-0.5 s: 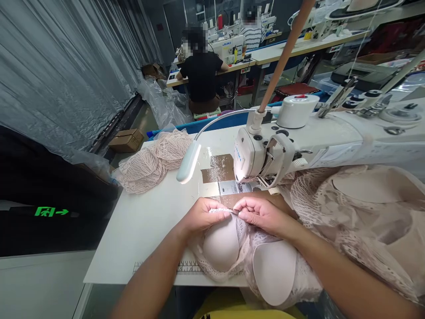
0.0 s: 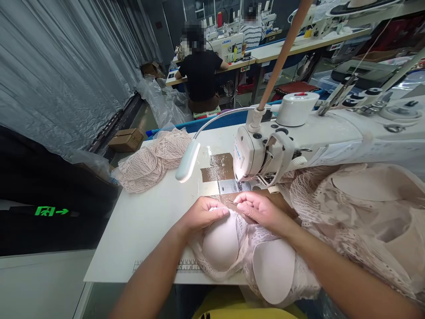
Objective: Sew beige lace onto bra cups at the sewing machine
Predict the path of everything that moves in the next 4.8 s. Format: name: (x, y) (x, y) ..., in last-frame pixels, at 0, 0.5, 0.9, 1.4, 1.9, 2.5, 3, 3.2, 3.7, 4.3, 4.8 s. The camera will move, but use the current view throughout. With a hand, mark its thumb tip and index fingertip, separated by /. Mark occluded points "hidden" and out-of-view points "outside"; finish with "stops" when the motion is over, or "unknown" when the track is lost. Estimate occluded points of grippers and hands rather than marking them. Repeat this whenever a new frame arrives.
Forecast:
metal thread snips: (258, 220) (281, 230) (289, 235) (171, 185) (303, 215) outside hidden outside (292, 267) (224, 286) (232, 285)
lace-covered bra cup: (222, 243) (215, 241) (215, 252) (124, 176) (132, 172) (137, 173) stops
lace-covered bra cup: (278, 270) (276, 275) (263, 257) (164, 168) (171, 148) stops
beige bra cup with loose lace: hidden hidden hidden hidden hidden hidden outside (352, 263) (189, 236) (208, 246) (214, 246)
beige bra cup with loose lace: hidden hidden hidden hidden hidden hidden outside outside (212, 264) (221, 303) (228, 306)
left hand: (230, 211)/(227, 219) (200, 186)/(211, 196) (221, 234)/(217, 225) (123, 181)/(128, 180) (158, 174)/(150, 157) (222, 226)/(225, 212) outside outside/(340, 314) (213, 248)/(211, 226) (229, 300)/(232, 270) (234, 298)/(239, 266)
right hand: (237, 205)/(236, 208) (272, 237)/(270, 225) (275, 235)/(267, 225) (175, 180)/(165, 170) (198, 185)/(187, 184) outside outside outside/(396, 266) (288, 262)/(261, 243) (226, 272)/(244, 280) (232, 273)/(250, 284)

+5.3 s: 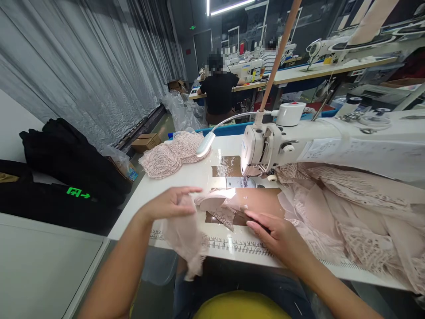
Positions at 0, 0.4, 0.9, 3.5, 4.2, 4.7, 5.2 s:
metal thread snips: (256, 221) (280, 211) (293, 218) stops
beige bra cup with loose lace: (218, 204) (227, 206) (253, 222) (255, 241) (252, 237) (239, 231) (245, 233)
beige bra cup with loose lace: (186, 237) (164, 202) stops
left hand: (196, 208)/(201, 189) (214, 201)/(214, 186) (251, 252)/(256, 250) (228, 235)/(229, 236) (238, 221)/(237, 235) (230, 207)/(232, 219) (237, 209)/(241, 226)
right hand: (250, 222)/(243, 213) (286, 216)/(280, 207) (255, 221)/(248, 228) (308, 250)/(316, 258) (260, 222)/(254, 209) (255, 239)/(248, 227) (257, 221)/(246, 223)

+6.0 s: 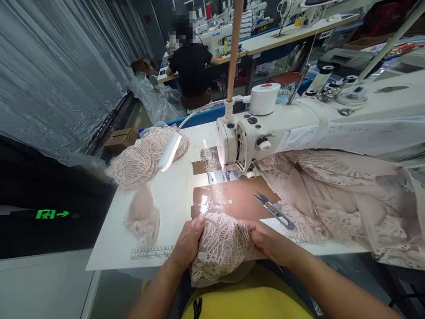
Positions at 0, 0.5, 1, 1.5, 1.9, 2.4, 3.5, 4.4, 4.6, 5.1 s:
beige bra cup with loose lace: (222, 246) (222, 225) (223, 230) (222, 249) (223, 256) (219, 253) (223, 252) (161, 202) (200, 196) (213, 206)
left hand: (208, 217)/(216, 233) (199, 238)/(219, 219) (218, 272)/(211, 286) (192, 251)/(203, 250) (214, 266)/(216, 247) (214, 251)/(215, 239) (218, 234)/(215, 238) (180, 189)/(180, 196) (218, 191)/(218, 198) (229, 194)/(233, 194)
right hand: (250, 238)/(229, 243) (237, 225)/(239, 238) (243, 215)/(246, 223) (228, 253)/(237, 252) (218, 256)/(224, 255) (217, 246)/(224, 252) (219, 230)/(223, 233) (244, 197)/(243, 201) (242, 191)/(239, 195) (239, 194)/(235, 197)

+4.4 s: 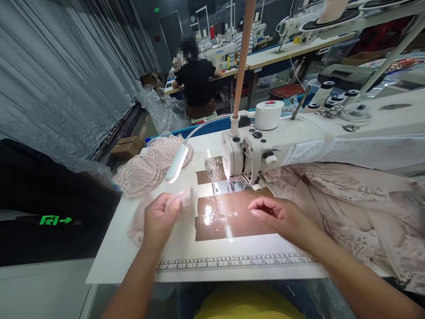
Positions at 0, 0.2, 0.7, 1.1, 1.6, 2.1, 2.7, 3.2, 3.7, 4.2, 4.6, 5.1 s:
beige bra cup with loose lace: (166, 213) (204, 207) (218, 218) (215, 204) (213, 200) (214, 197) (186, 208) (186, 208) (186, 208) (151, 225) stops
beige bra cup with loose lace: (137, 227) (137, 227) (137, 227) (137, 227) (137, 227) (137, 227) (148, 228) (186, 228) (225, 239) (301, 223) (229, 241) (237, 269)
left hand: (185, 199)/(185, 206) (223, 202)/(223, 210) (234, 206)/(238, 206) (232, 196)/(237, 192) (231, 194)/(235, 192) (229, 196)/(230, 185) (131, 222)/(133, 221) (167, 260)/(172, 254) (202, 231)/(208, 224) (184, 246)/(180, 214) (191, 238)/(196, 233) (212, 268)/(207, 220)
right hand: (250, 211)/(249, 214) (248, 203)/(245, 208) (245, 206)/(240, 209) (248, 201)/(236, 195) (250, 202)/(235, 197) (246, 199)/(234, 197) (242, 201)/(235, 197) (205, 244)/(201, 206) (230, 224)/(227, 226) (252, 251)/(249, 247) (255, 234)/(262, 236) (234, 266)/(232, 258)

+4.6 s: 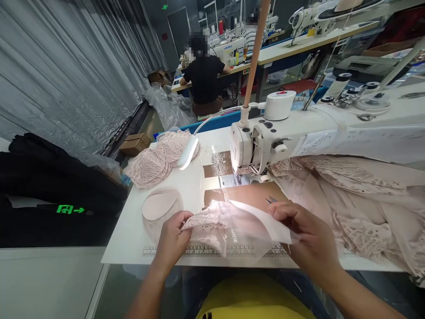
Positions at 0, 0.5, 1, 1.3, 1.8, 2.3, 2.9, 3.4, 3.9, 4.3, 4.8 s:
beige bra cup with loose lace: (236, 229) (244, 254) (230, 238) (233, 237) (249, 225) (238, 253) (235, 255) (240, 253) (212, 219) (224, 199) (227, 201)
left hand: (199, 225)/(204, 221) (220, 250)/(215, 208) (208, 231)/(217, 235) (194, 221)/(221, 215) (219, 265)/(209, 279) (235, 258)/(226, 252) (230, 240)/(229, 235) (234, 234)/(234, 236) (195, 197)/(195, 199) (237, 194)/(237, 201) (246, 197)/(249, 196)
right hand: (263, 221)/(269, 223) (242, 248)/(239, 243) (254, 217)/(247, 227) (249, 224)/(257, 233) (260, 210)/(262, 215) (234, 239)/(238, 246) (236, 230)/(242, 242) (239, 227)/(241, 234) (256, 206)/(252, 206) (262, 192)/(252, 196) (258, 198)/(247, 198)

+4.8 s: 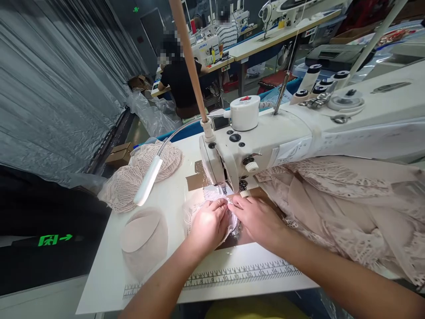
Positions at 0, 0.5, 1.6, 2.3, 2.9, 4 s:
beige bra cup with loose lace: (211, 219) (209, 208) (217, 240) (225, 236) (213, 220) (211, 224)
left hand: (229, 214)/(233, 210) (223, 203)/(227, 197) (216, 242)/(230, 234) (226, 220)/(226, 201) (217, 219)/(225, 211) (216, 221)/(219, 226)
right hand: (243, 211)/(233, 210) (240, 205)/(227, 199) (239, 205)/(228, 206) (241, 207)/(232, 207) (238, 204)/(230, 206) (252, 231)/(238, 230)

